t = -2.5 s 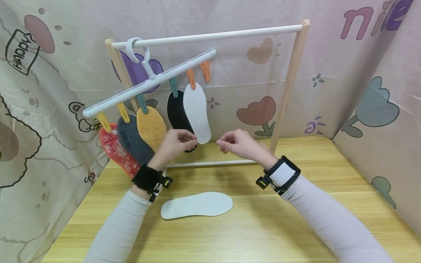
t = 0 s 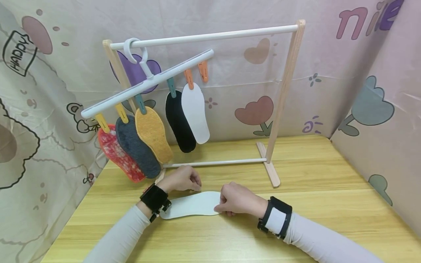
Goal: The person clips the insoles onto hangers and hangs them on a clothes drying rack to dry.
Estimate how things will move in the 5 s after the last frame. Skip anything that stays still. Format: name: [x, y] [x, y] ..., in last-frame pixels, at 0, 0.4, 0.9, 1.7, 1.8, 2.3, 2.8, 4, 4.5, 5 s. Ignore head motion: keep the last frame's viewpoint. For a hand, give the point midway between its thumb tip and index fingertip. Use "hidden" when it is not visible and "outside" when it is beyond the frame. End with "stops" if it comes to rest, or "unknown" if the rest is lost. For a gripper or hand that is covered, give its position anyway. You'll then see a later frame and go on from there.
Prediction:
off-white insole: [196, 205] [196, 205] [196, 203] [197, 202] [197, 202] [198, 201] [199, 199] [206, 181] [210, 173] [213, 166]
left hand: [202, 191] [202, 193] [203, 194] [203, 193] [203, 192] [203, 192] [203, 187] [203, 171] [203, 166] [206, 160]
right hand: [223, 215] [224, 219] [224, 216] [229, 207] [229, 206] [230, 204] [229, 201] [227, 170] [228, 160] [229, 151]

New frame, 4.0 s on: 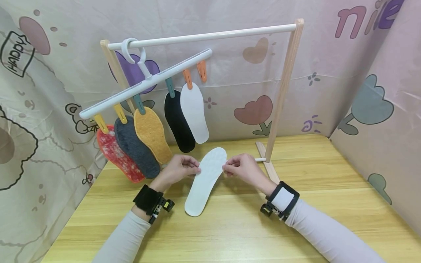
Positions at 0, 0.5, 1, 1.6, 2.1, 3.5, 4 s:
off-white insole: [205, 181] [209, 173] [212, 166] [214, 155] [215, 146] [213, 125] [212, 124]
left hand: [202, 171] [203, 166] [205, 160] [207, 151] [207, 143] [205, 123] [204, 122]
right hand: [227, 170] [227, 159] [228, 151] [229, 139] [228, 129] [206, 68] [204, 64]

